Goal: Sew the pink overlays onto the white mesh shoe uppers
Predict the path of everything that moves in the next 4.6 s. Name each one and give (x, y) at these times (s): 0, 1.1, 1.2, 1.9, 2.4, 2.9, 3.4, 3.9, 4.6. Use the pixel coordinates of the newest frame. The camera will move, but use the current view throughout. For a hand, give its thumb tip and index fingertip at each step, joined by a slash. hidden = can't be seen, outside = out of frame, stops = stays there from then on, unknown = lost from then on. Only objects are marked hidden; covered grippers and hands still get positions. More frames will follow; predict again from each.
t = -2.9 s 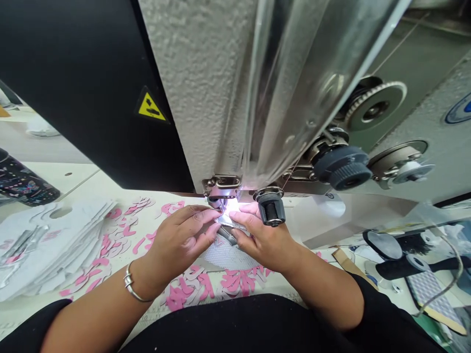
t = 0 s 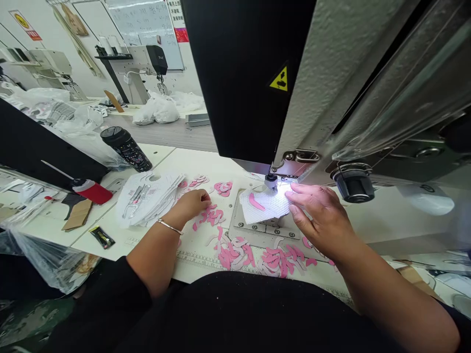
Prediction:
white mesh shoe upper: (271, 203) (267, 202) (269, 204) (270, 211) (269, 213) (269, 212) (270, 214) stops
curved pink overlay: hidden (250, 196) (253, 197) (273, 203) (273, 203) (274, 203) (276, 205) (280, 202) (279, 202)
left hand: (211, 205)/(209, 204) (242, 190)/(236, 189) unknown
right hand: (293, 208)/(285, 195) (291, 208)/(284, 197) (290, 208)/(284, 197) (288, 214)/(285, 203) (289, 220)/(281, 205) (289, 215)/(279, 206) (291, 215)/(281, 208) (300, 213)/(285, 204) (289, 207)/(285, 205)

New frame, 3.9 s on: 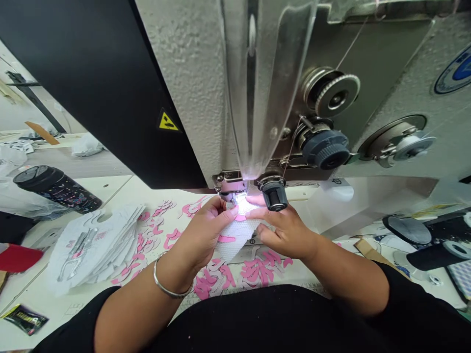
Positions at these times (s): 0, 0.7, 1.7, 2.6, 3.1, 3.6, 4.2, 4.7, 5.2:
white mesh shoe upper: (235, 231) (236, 233) (236, 232) (236, 228) (237, 228) (238, 225) (235, 220) (231, 213) (235, 208)
curved pink overlay: (240, 217) (240, 217) (240, 216) (239, 212) (239, 211) (240, 208) (240, 205) (238, 202) hidden
left hand: (239, 210)/(234, 209) (239, 211)/(234, 209) (238, 212)/(235, 209) (238, 211)/(235, 209) (239, 212)/(236, 209) (239, 211)/(238, 206) (228, 213)/(223, 220) (223, 208)/(223, 207) (228, 211)/(226, 215)
right hand: (261, 223)/(244, 219) (250, 220)/(246, 218) (250, 221)/(247, 216) (255, 216)/(244, 219) (257, 213)/(246, 216) (255, 215)/(243, 213) (254, 216)/(242, 213) (252, 223)/(241, 217) (249, 233)/(239, 218)

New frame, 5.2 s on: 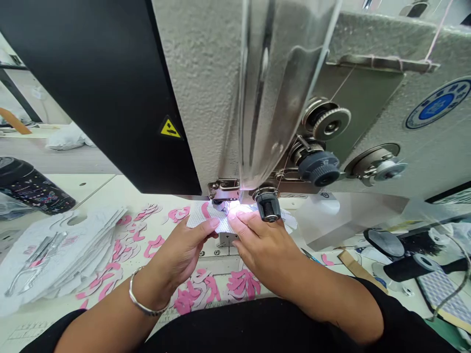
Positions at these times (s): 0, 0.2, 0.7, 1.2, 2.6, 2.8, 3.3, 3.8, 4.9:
white mesh shoe upper: (227, 217) (226, 217) (228, 216) (230, 215) (236, 257) (223, 248) (231, 245) (230, 243) (224, 243)
curved pink overlay: hidden hidden hidden hidden (236, 227) (225, 235) (230, 238) (230, 239) (225, 237)
left hand: (219, 219)/(217, 223) (222, 217)/(218, 223) (220, 214)/(218, 219) (219, 205)/(217, 210) (239, 302)/(250, 295) (214, 316)/(227, 302) (104, 307)/(100, 309) (116, 307)/(117, 309) unknown
right hand: (239, 242)/(230, 227) (248, 239)/(232, 227) (235, 249)/(230, 238) (237, 241)/(230, 229) (240, 233)/(231, 214) (247, 235)/(234, 225) (245, 232)/(233, 222) stops

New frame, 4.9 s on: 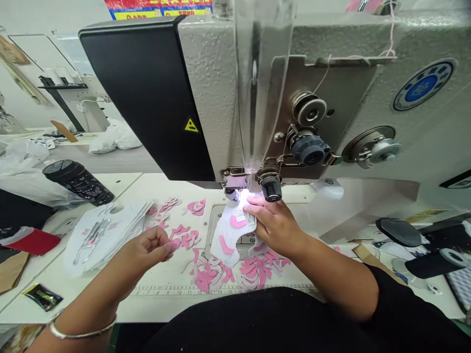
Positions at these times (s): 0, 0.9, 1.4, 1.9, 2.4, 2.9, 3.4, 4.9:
white mesh shoe upper: (235, 227) (236, 236) (236, 235) (236, 238) (235, 239) (235, 239) (234, 238) (234, 229)
curved pink overlay: (237, 223) (236, 240) (233, 241) (232, 246) (232, 246) (232, 245) (230, 244) (226, 235)
curved pink overlay: hidden (226, 211) (237, 213) (239, 215) (240, 215) (239, 215) (240, 213) (240, 206)
right hand: (254, 216)/(244, 210) (257, 226)/(244, 225) (254, 223)/(245, 219) (253, 224)/(247, 219) (254, 226)/(239, 219) (253, 224)/(240, 219) (255, 221)/(242, 217) (251, 218)/(242, 211)

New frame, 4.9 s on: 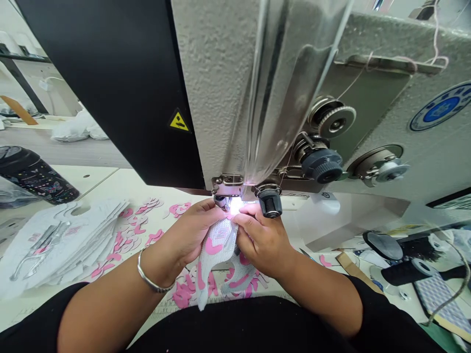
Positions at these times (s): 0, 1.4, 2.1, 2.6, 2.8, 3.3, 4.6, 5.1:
white mesh shoe upper: (222, 241) (214, 238) (211, 232) (213, 230) (211, 230) (217, 227) (216, 234) (217, 238)
curved pink overlay: (213, 248) (203, 232) (199, 219) (199, 220) (199, 218) hidden hidden hidden
left hand: (233, 216)/(231, 212) (202, 233)/(214, 221) (188, 216)/(189, 210) (174, 227)/(180, 231) (179, 224)/(183, 225) (197, 206)/(208, 207) (212, 212)/(215, 213) (210, 227)/(206, 227)
right hand: (241, 228)/(232, 220) (236, 227)/(231, 215) (236, 228)/(230, 217) (241, 221)/(234, 218) (240, 222)/(231, 216) (231, 232)/(232, 212) (231, 239)/(230, 216) (241, 229)/(237, 215)

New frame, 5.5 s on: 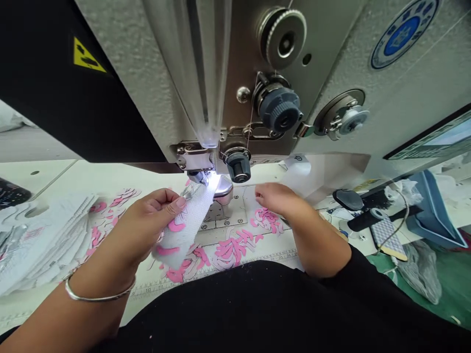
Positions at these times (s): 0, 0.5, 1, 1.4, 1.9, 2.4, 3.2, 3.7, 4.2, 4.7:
white mesh shoe upper: (188, 218) (197, 225) (206, 225) (206, 221) (204, 227) (203, 229) (202, 221) (195, 219) (197, 214) (199, 207)
curved pink overlay: (176, 226) (188, 230) (198, 231) (198, 227) (200, 231) (199, 231) (192, 225) (187, 219) (186, 218) hidden
curved pink overlay: hidden hidden (249, 184) (245, 191) (213, 198) (214, 199) (212, 196) (210, 193) (210, 192) (209, 189)
left hand: (187, 201)/(182, 208) (197, 205)/(186, 210) (201, 204)/(202, 205) (202, 201)/(201, 203) (207, 205)/(206, 207) (209, 199)/(206, 207) (210, 194)/(200, 200) (206, 190)/(203, 196) (208, 190)/(207, 192) (206, 189)/(206, 193)
right hand: (259, 197)/(261, 198) (258, 198)/(262, 193) (254, 189)/(249, 186) (245, 196)/(243, 196) (223, 197)/(214, 197) (223, 200)/(218, 199) (230, 202)/(217, 200) (226, 201)/(214, 199) stops

